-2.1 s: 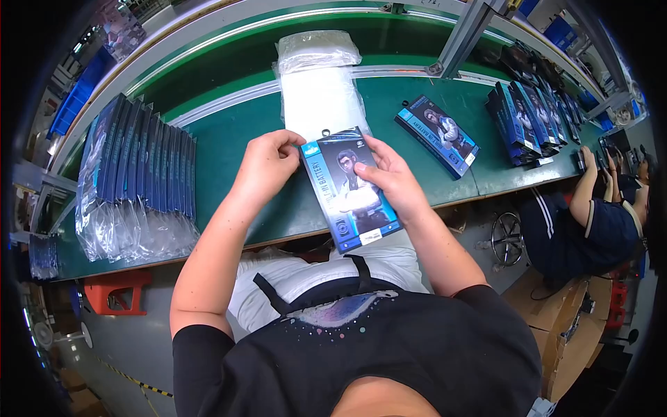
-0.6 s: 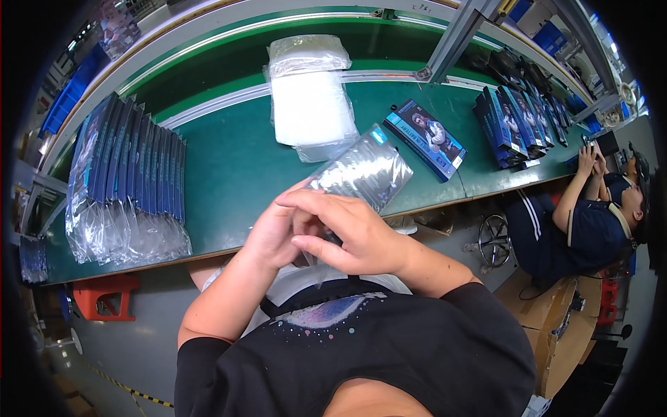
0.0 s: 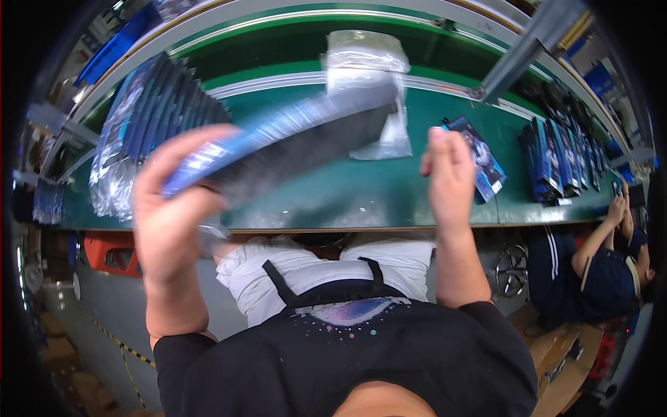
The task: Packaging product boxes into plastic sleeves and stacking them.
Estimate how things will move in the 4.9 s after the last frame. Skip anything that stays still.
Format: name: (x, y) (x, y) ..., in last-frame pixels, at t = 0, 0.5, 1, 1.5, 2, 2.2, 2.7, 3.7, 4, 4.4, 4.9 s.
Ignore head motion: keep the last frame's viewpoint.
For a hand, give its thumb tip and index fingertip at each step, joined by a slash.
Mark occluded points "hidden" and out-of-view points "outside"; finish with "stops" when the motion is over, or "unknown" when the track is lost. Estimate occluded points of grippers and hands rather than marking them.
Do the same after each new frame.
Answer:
blue battery box: (287, 144) (116, 110) (126, 106) (126, 106) (126, 106) (126, 106) (126, 106) (126, 106) (126, 106) (126, 106) hidden
blue battery box: (479, 162) (479, 162) (443, 153) (417, 195) (392, 202) (393, 208) (375, 195) (422, 170) (384, 194) (329, 191) (118, 103)
clear plastic sleeve: (281, 148) (114, 121) hidden hidden hidden hidden hidden hidden hidden hidden hidden
clear plastic sleeve: hidden (365, 125) (365, 125) (362, 115) (366, 110) (368, 113) (369, 114) (420, 176) (384, 199) (328, 193) (115, 114)
left hand: (206, 199)/(217, 126) (118, 122)/(110, 112) (340, 179)/(352, 165) (349, 154)/(354, 146) (344, 149)/(347, 144) (341, 141)/(344, 139) (328, 148)/(338, 136) (357, 191)/(381, 188) (325, 200)/(343, 168) (271, 218)/(297, 164) (111, 114)/(108, 93)
right hand: (434, 134)/(428, 152) (463, 138)/(457, 140) (433, 169)/(465, 140) (432, 185)/(416, 163) (402, 177)/(384, 154) (397, 185)/(391, 160) (383, 178)/(394, 146) (435, 183)/(440, 162) (353, 224)/(348, 195) (398, 164)/(394, 164) (433, 158)/(427, 151)

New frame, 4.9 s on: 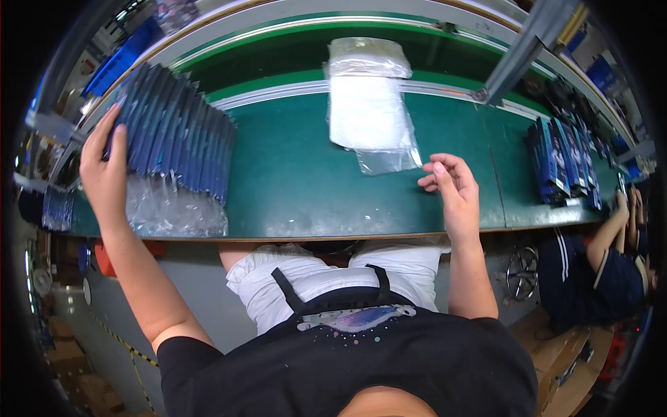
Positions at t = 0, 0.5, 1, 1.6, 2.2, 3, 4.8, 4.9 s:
blue battery box: hidden (543, 150) (548, 155) (481, 135) (402, 244) (388, 214) (338, 210) (326, 215)
blue battery box: hidden hidden hidden (488, 183) (457, 154) stops
clear plastic sleeve: (380, 136) (380, 136) (385, 132) (378, 135) (376, 135) (372, 126) (334, 215) (323, 220)
left hand: (120, 125)/(116, 105) (108, 145)/(105, 115) (356, 177)/(371, 169) (353, 164)/(356, 158) (357, 164)/(360, 159) (341, 169)/(349, 159) (281, 215)/(311, 174) (267, 222)/(301, 181)
right hand: (437, 164)/(431, 158) (539, 129)/(574, 128) (552, 140)/(574, 139) (469, 156)/(500, 126) (420, 221)/(390, 192) (396, 196)/(409, 161) (404, 168)/(403, 174) (402, 177)/(404, 190)

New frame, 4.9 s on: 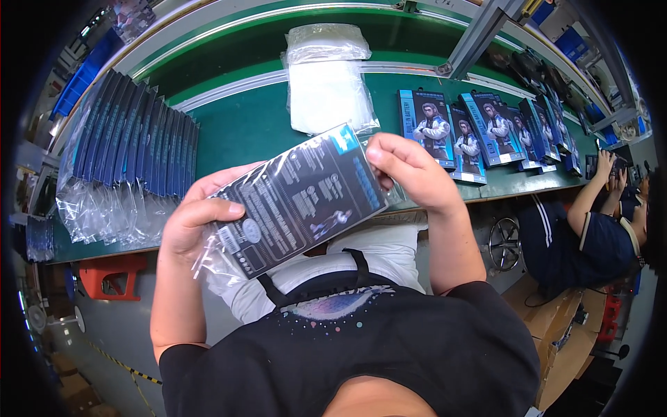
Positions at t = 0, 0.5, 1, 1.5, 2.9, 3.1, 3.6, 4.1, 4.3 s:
blue battery box: (297, 201) hidden (47, 129) (83, 122) (83, 122) (83, 122) hidden hidden hidden
blue battery box: (427, 126) (427, 126) (427, 126) (425, 134) (372, 212) (372, 209) (316, 197) (351, 210) (333, 183)
clear plastic sleeve: hidden (359, 170) (359, 170) (361, 170) (360, 126) (362, 133) (302, 162) (373, 195) (338, 184)
right hand: (370, 156)/(374, 169) (400, 137)/(393, 148) (413, 99)/(430, 95) (404, 127)/(433, 93) (382, 184)/(389, 151) (382, 180)/(387, 165) (354, 235)/(356, 178) (398, 182)/(398, 163) (303, 232)/(290, 209)

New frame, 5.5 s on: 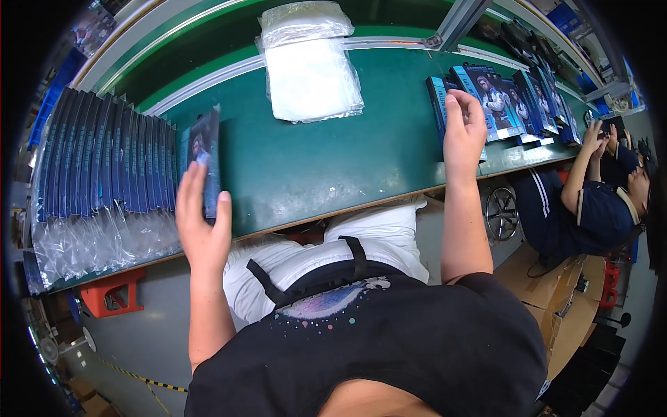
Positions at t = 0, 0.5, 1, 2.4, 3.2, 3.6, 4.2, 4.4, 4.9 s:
blue battery box: (443, 109) (418, 118) (410, 134) (327, 152) (402, 172) (183, 148) (197, 171) stops
blue battery box: (490, 101) (490, 101) (490, 101) (490, 101) (490, 101) (478, 108) (422, 102) (432, 121) (358, 153)
blue battery box: hidden (506, 105) (506, 105) (506, 105) (506, 105) (521, 118) (432, 112) stops
clear plastic sleeve: hidden (315, 77) (317, 80) (314, 93) (402, 175) (184, 152) (200, 181) stops
left hand: (216, 199)/(202, 168) (283, 123)/(290, 106) (296, 119)/(303, 109) (280, 104)/(283, 100) (313, 129)/(351, 142) (193, 195)/(174, 155) (296, 130)/(309, 115) (293, 119)/(306, 108) (290, 108)/(294, 102)
right hand: (441, 100)/(446, 95) (399, 141)/(433, 108) (416, 113)/(384, 117) (332, 122)/(348, 136) (347, 179)/(332, 166) (450, 93)/(493, 67) (404, 99)/(446, 82) (431, 100)/(401, 106) (356, 122)/(331, 106)

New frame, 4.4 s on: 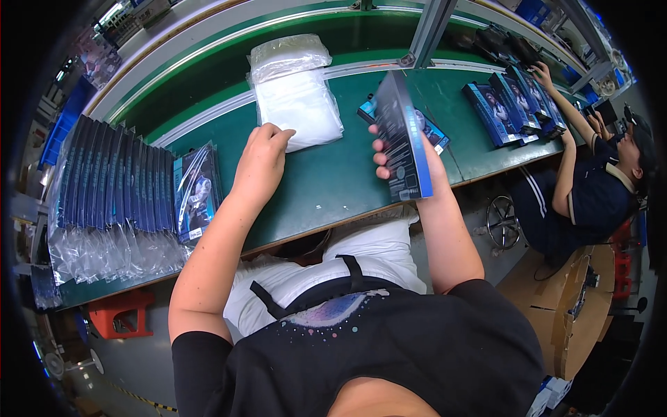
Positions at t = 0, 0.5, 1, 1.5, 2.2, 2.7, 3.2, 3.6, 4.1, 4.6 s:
blue battery box: (402, 136) (331, 171) (334, 170) (320, 178) (371, 171) (290, 112) (277, 117) (269, 133) (198, 188) (195, 182)
clear plastic sleeve: (299, 112) (300, 100) (301, 100) (292, 117) (366, 173) (287, 135) (272, 141) (264, 149) (200, 194) (197, 189)
left hand: (282, 148)/(293, 137) (279, 138)/(282, 132) (279, 147)/(286, 134) (288, 132)/(291, 131) (309, 146)/(343, 164) (259, 139)/(282, 132) (245, 153)/(266, 135) (234, 180)/(240, 143) (214, 221)/(195, 188) (288, 168)/(300, 148)
right hand: (403, 117)/(377, 127) (332, 145)/(313, 133) (333, 143)/(338, 123) (329, 153)/(344, 162) (389, 135)/(375, 133) (352, 146)/(335, 155) (295, 222)/(302, 221) (331, 172)/(334, 181) (384, 135)/(411, 95) (405, 115)/(389, 121)

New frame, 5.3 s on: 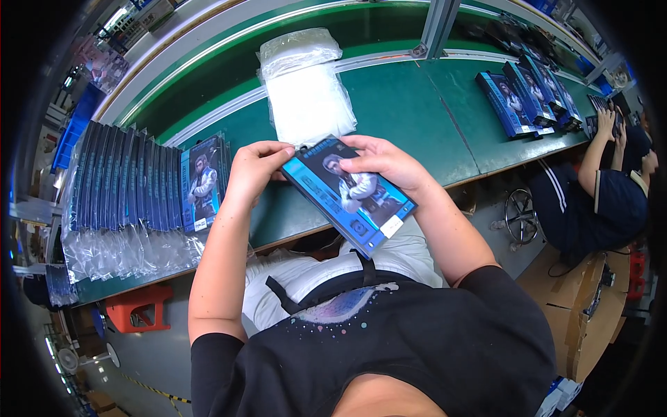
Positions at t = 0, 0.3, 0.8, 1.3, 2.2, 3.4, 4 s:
blue battery box: (349, 194) (347, 189) (333, 186) (328, 94) (270, 175) (197, 192) (197, 192)
blue battery box: (505, 104) (505, 104) (505, 104) (505, 104) (505, 104) (415, 118) (353, 192)
clear plastic sleeve: (310, 109) (310, 110) (315, 130) (328, 113) (263, 184) (197, 199) (197, 199)
left hand: (290, 153)/(292, 151) (289, 157)/(294, 153) (284, 157)/(281, 144) (312, 153)/(334, 149) (231, 226)/(236, 176) (301, 149)/(311, 135) (292, 145)/(297, 136)
right hand: (343, 164)/(330, 149) (347, 158)/(345, 137) (343, 167)/(359, 173) (360, 158)/(364, 99) (420, 106)/(415, 109) (409, 116)/(418, 96) (358, 157)/(335, 145)

